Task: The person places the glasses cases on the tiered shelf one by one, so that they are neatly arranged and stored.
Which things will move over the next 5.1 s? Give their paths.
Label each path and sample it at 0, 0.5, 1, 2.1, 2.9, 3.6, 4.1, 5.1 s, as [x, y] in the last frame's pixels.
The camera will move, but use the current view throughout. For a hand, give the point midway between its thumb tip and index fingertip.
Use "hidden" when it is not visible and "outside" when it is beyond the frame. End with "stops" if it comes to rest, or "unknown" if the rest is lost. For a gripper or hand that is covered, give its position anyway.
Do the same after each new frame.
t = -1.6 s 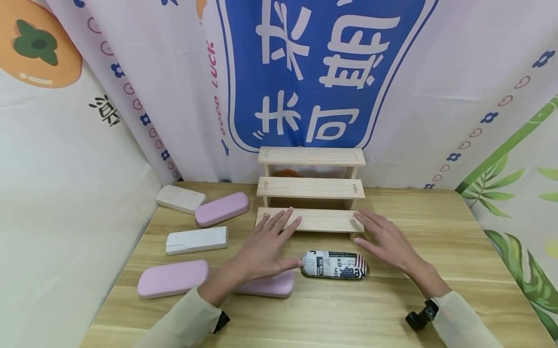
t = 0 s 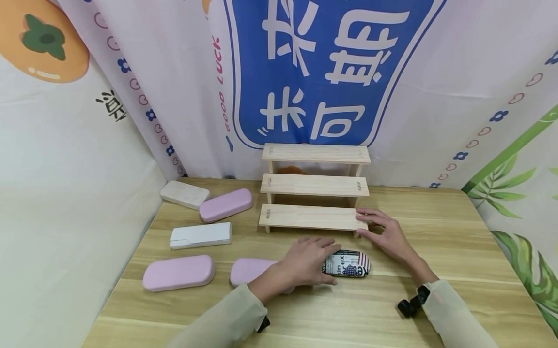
newspaper-print glasses case: [337, 263] [337, 264] [337, 264] [336, 257] [331, 238] [336, 216] [343, 194] [346, 161]
left hand: [331, 262] [330, 263] [330, 263] [328, 256] [321, 237] [326, 215] [331, 195] [335, 163]

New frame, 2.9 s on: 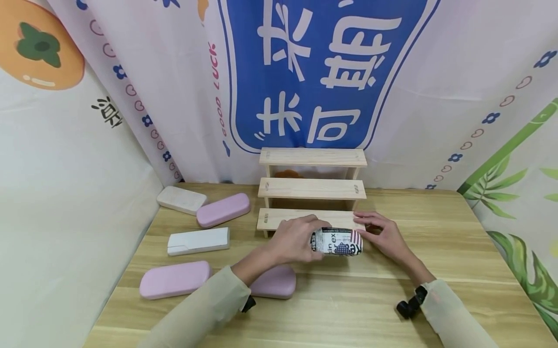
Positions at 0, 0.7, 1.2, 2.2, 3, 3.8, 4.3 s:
newspaper-print glasses case: [329, 242] [334, 219] [340, 197] [343, 164] [342, 154] [345, 154] [348, 152]
left hand: [319, 241] [323, 218] [329, 199] [332, 166] [334, 155] [334, 153] [336, 151]

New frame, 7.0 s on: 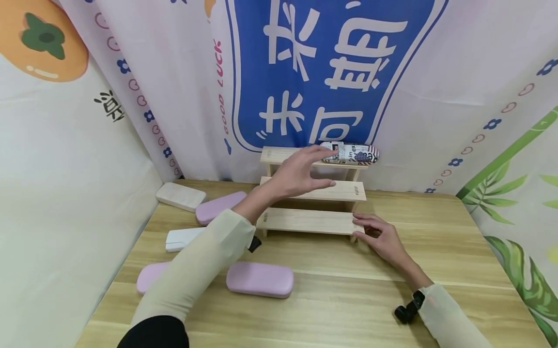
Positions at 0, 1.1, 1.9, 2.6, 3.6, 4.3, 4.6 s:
left hand: [328, 168] [298, 219] [279, 248] [267, 265] [257, 277] stops

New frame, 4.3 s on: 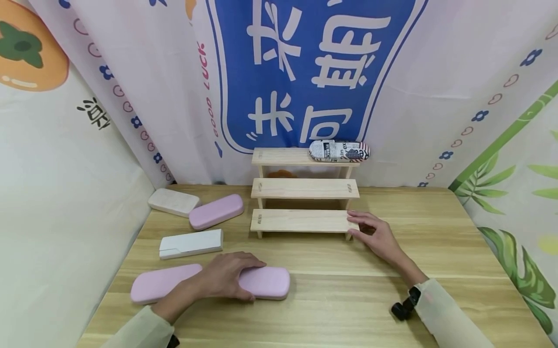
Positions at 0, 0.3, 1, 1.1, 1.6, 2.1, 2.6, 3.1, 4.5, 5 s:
pink glasses case: [256, 282] [256, 282] [254, 269] [253, 267] [253, 252] [255, 236] [252, 217] [256, 204] [265, 169] [266, 161]
left hand: [254, 281] [254, 280] [250, 268] [250, 265] [250, 252] [250, 236] [248, 217] [250, 204] [260, 168] [261, 161]

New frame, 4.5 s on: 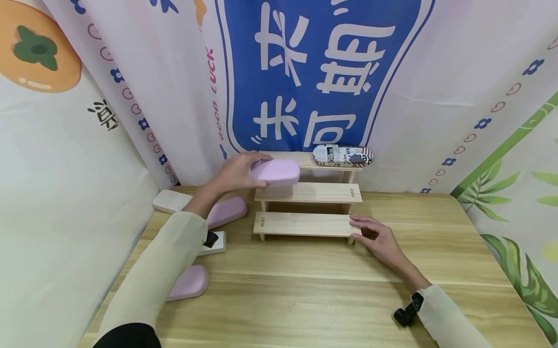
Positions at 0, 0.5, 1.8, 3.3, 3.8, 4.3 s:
pink glasses case: [269, 172] [270, 164] [280, 156] stops
left hand: [264, 171] [265, 164] [275, 156] [277, 153] [273, 155] [267, 167]

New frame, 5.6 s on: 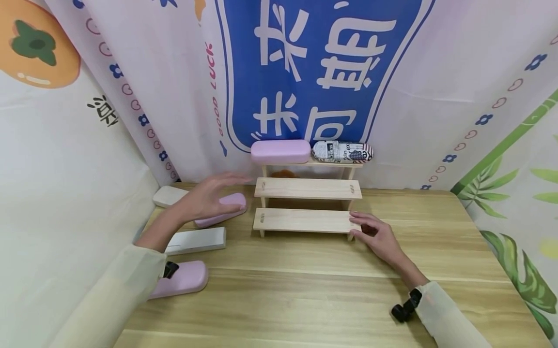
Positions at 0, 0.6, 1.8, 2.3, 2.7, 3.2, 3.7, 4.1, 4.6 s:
white rectangular glasses case: [194, 241] [194, 241] [194, 241] [197, 237] [197, 237] [197, 237] [199, 237] [205, 232] [217, 225]
left hand: [240, 195] [219, 219] [200, 235] [200, 237] [199, 238] [200, 237] [200, 236] [203, 232] [213, 224]

